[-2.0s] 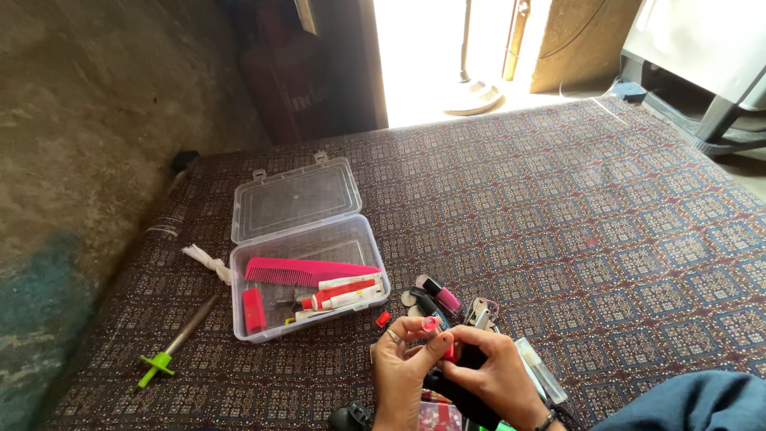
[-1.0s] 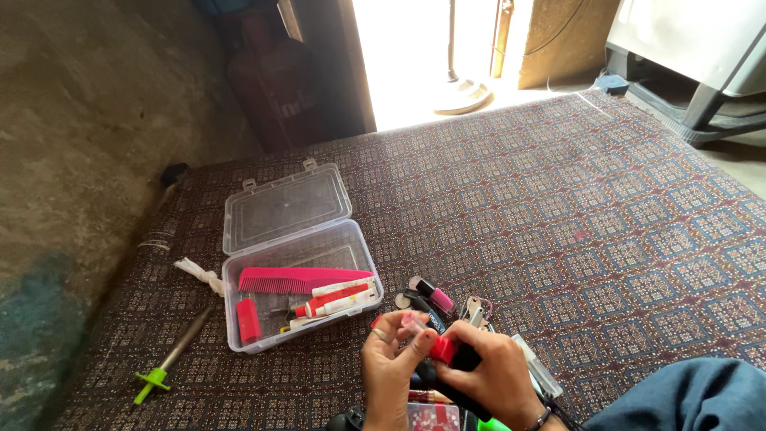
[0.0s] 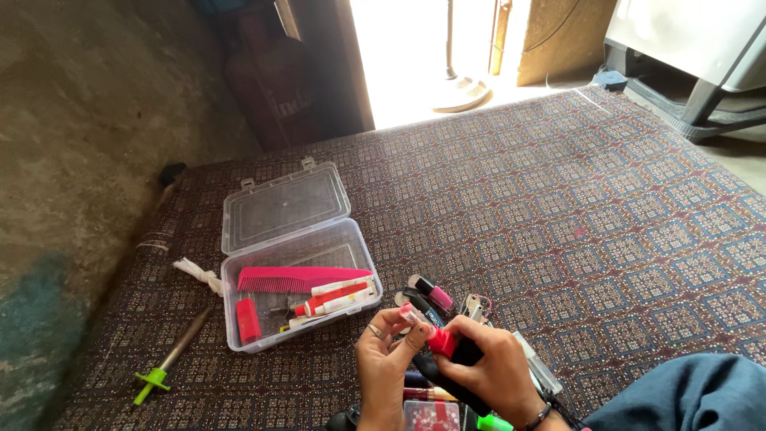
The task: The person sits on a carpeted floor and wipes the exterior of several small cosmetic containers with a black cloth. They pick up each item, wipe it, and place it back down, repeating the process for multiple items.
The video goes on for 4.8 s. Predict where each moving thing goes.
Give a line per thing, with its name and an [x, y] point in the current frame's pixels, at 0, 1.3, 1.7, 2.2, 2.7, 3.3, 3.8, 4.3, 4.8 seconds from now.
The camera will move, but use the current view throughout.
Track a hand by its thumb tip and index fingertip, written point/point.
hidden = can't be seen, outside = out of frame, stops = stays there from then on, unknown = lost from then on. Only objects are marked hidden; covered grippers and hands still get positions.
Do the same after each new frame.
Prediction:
red lipstick tube: [438, 339] [439, 340] [444, 332] [452, 316] [437, 332] stops
clear lipstick cap: [414, 317] [407, 310] [367, 300] [388, 304] [384, 304] [393, 305] [399, 308] [402, 310] [407, 312]
black cloth: [455, 371] [458, 374] [465, 374] [471, 393] [465, 395] [462, 397] [463, 397] [462, 394] [466, 385]
left hand: [425, 325]/[416, 315] [413, 317]/[412, 309] [369, 308]/[369, 297] [389, 312]/[393, 298] [387, 313]/[392, 304] [395, 314]/[398, 300] [400, 315]/[402, 299] [407, 316]/[407, 301] [417, 320]/[413, 302]
right hand: [438, 359]/[445, 335] [439, 361]/[445, 338] [444, 352]/[443, 330] [464, 325]/[442, 341] [448, 347]/[425, 339] [442, 351]/[433, 356] [439, 354]/[430, 354] [439, 361]/[432, 357] [443, 360]/[448, 351]

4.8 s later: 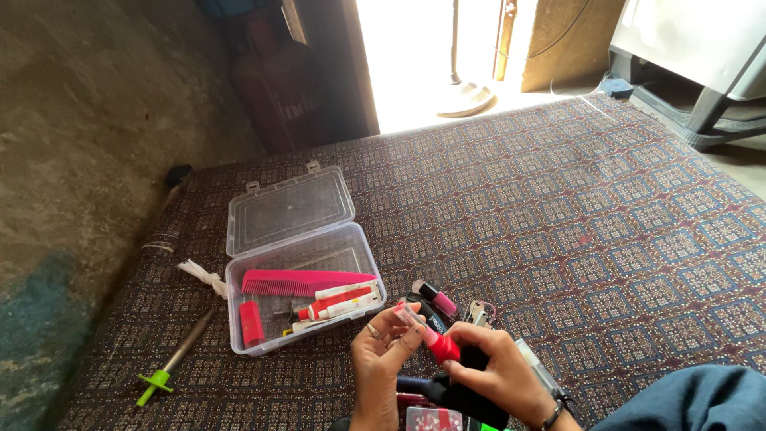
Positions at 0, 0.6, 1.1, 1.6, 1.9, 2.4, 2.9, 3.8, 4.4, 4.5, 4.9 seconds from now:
red lipstick tube: [439, 344] [441, 345] [444, 347] [442, 349] [451, 349] [451, 353] [441, 349] [428, 341] [424, 344] stops
clear lipstick cap: [409, 317] [416, 321] [423, 325] [422, 330] [430, 335] [431, 336] [422, 331] [411, 322] stops
black cloth: [468, 393] [465, 395] [466, 406] [466, 406] [477, 405] [478, 406] [453, 403] [476, 361] [451, 328] [443, 333] [445, 333]
left hand: [419, 326]/[415, 307] [425, 331]/[423, 315] [427, 335]/[434, 314] [428, 335]/[433, 326] [439, 345]/[451, 333] [430, 336]/[452, 337] [426, 333]/[440, 330] [420, 328]/[419, 314] [410, 327]/[424, 316] stops
right hand: [445, 367]/[450, 358] [444, 366]/[444, 360] [454, 354]/[440, 361] [454, 353]/[436, 362] [463, 336]/[461, 377] [456, 337]/[457, 378] [456, 343]/[430, 354] [492, 311]/[482, 315] [474, 324]/[468, 304] [444, 356]/[445, 320] [452, 360]/[449, 337]

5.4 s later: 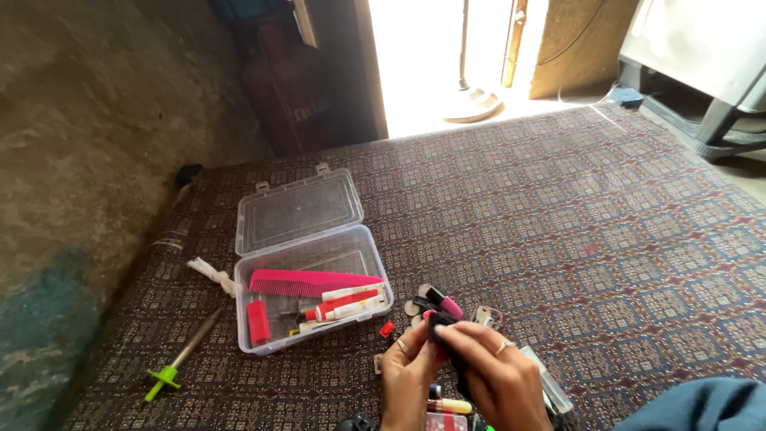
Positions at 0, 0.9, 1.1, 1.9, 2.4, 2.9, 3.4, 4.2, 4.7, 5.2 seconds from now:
clear lipstick cap: [429, 317] [453, 345] [458, 351] [451, 336] [456, 337] [456, 336] [459, 341] [448, 329] [433, 328] [433, 331]
black cloth: [455, 348] [485, 373] [489, 369] [483, 364] [467, 382] [470, 381] [477, 381] [508, 356] stops
left hand: [431, 335]/[438, 318] [445, 345]/[456, 353] [449, 348]/[460, 357] [448, 346]/[443, 332] [451, 347]/[443, 338] [451, 347]/[448, 339] [453, 350]/[449, 344] [425, 328]/[439, 332] [405, 325]/[436, 313] [418, 326]/[435, 323]
right hand: [472, 361]/[449, 329] [484, 356]/[460, 331] [486, 352]/[461, 340] [495, 330]/[460, 317] [464, 353]/[451, 325] [472, 346]/[458, 323] [467, 346]/[459, 330] [528, 319]/[480, 305] stops

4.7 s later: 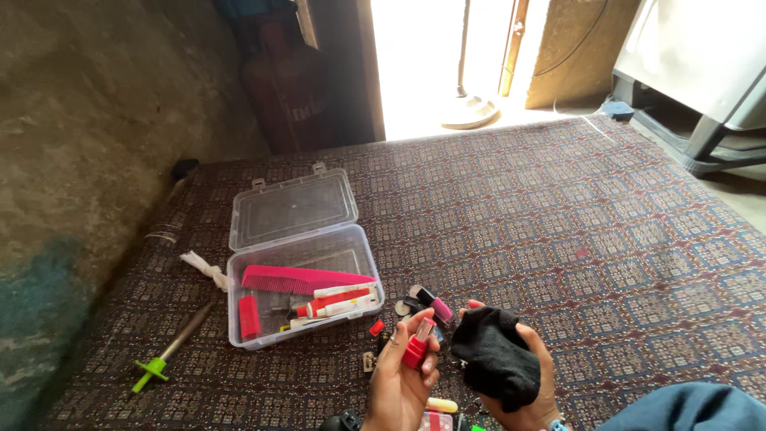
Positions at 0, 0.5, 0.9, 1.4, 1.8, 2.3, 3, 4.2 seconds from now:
red lipstick tube: [415, 350] [416, 355] [408, 356] [407, 354] [416, 349] [421, 332] [447, 336] [483, 319]
clear lipstick cap: [424, 329] [424, 333] [415, 338] [413, 335] [423, 328] [418, 313] [450, 319] [502, 303]
black cloth: [496, 357] [493, 356] [492, 355] [471, 363] [457, 376] [464, 367] [491, 401] [492, 387]
left hand: [396, 326]/[427, 315] [409, 328]/[426, 325] [411, 334]/[416, 330] [398, 329]/[413, 332] [406, 347]/[413, 330] [417, 338]/[413, 319] [437, 339]/[441, 335] [408, 334]/[403, 311]
right hand: [517, 323]/[473, 305] [516, 323]/[475, 305] [513, 323]/[474, 304] [486, 335]/[458, 314] [451, 352]/[443, 328] [469, 361]/[462, 338] [461, 350]/[452, 339] [490, 329]/[481, 317]

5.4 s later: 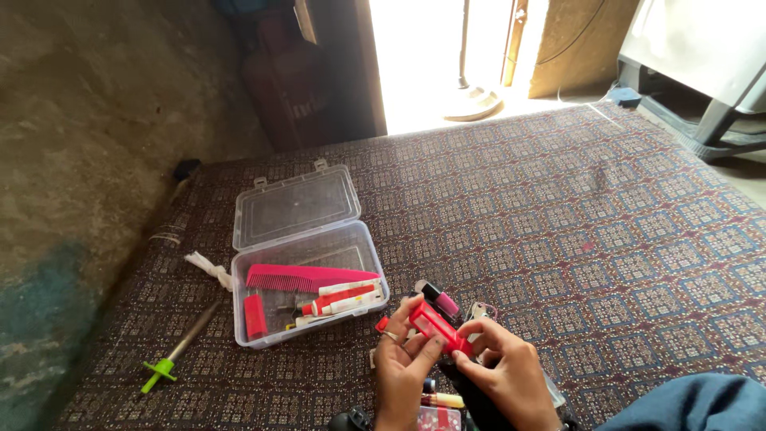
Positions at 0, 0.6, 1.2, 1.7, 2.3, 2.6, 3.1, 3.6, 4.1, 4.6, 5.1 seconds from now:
red lipstick tube: [458, 346] [450, 345] [455, 346] [460, 348] [453, 350] [442, 356] [412, 357] [437, 368] [414, 359] [423, 367] [424, 363]
red lipstick cover with window: [433, 327] [425, 322] [437, 323] [443, 326] [436, 328] [441, 333] [408, 334] [428, 343] [412, 331] [435, 347] [431, 340]
black cloth: [479, 396] [476, 399] [470, 406] [478, 405] [512, 359] [474, 330] [474, 380] [458, 344] [483, 374] [492, 347] [495, 335]
left hand: [438, 337]/[417, 296] [458, 360]/[411, 295] [460, 358]/[423, 297] [466, 360]/[430, 300] [464, 365]/[428, 302] [452, 366]/[431, 294] [397, 332]/[394, 302] [409, 334]/[424, 309] [402, 325]/[406, 304] [422, 337]/[437, 311] [409, 325]/[427, 313]
right hand: [456, 357]/[461, 340] [469, 356]/[466, 336] [465, 345]/[448, 339] [469, 340]/[459, 320] [535, 313]/[513, 314] [486, 330]/[478, 303] [473, 383]/[449, 357] [461, 350]/[443, 320] [486, 360]/[466, 344] [502, 332]/[488, 312] [503, 332]/[492, 295]

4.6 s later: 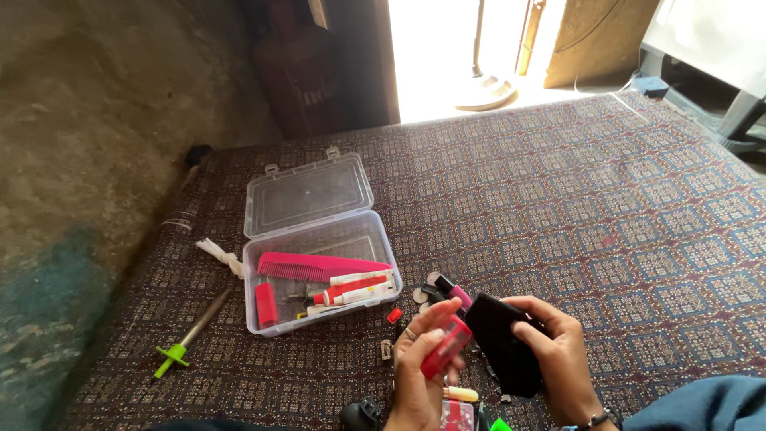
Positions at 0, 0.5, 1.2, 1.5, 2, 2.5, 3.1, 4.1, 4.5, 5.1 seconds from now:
red lipstick tube: [436, 362] [436, 358] [429, 344] [436, 354] [446, 372] [430, 360] [443, 374] [443, 384] [431, 367] hidden
red lipstick cover with window: [449, 342] [443, 335] [436, 329] [442, 336] [454, 348] [434, 337] hidden hidden [427, 342] [424, 340]
black cloth: [506, 344] [510, 332] [457, 387] [470, 370] [519, 317] [447, 392] [445, 340] [450, 354] [487, 354] [443, 394]
left hand: [436, 332]/[451, 306] [422, 319]/[440, 307] [405, 316]/[428, 299] [458, 333]/[461, 304] [425, 327]/[443, 307] [394, 323]/[425, 309] [420, 336]/[439, 317] [411, 330]/[441, 309] [406, 320]/[430, 300] [395, 323]/[433, 307]
right hand: [517, 329]/[502, 308] [519, 329]/[508, 291] [444, 389]/[421, 362] [478, 345]/[460, 330] [525, 322]/[519, 296] [462, 395]/[442, 378] [448, 372]/[439, 323] [456, 374]/[439, 328] [496, 369]/[474, 339] [455, 404]/[428, 368]

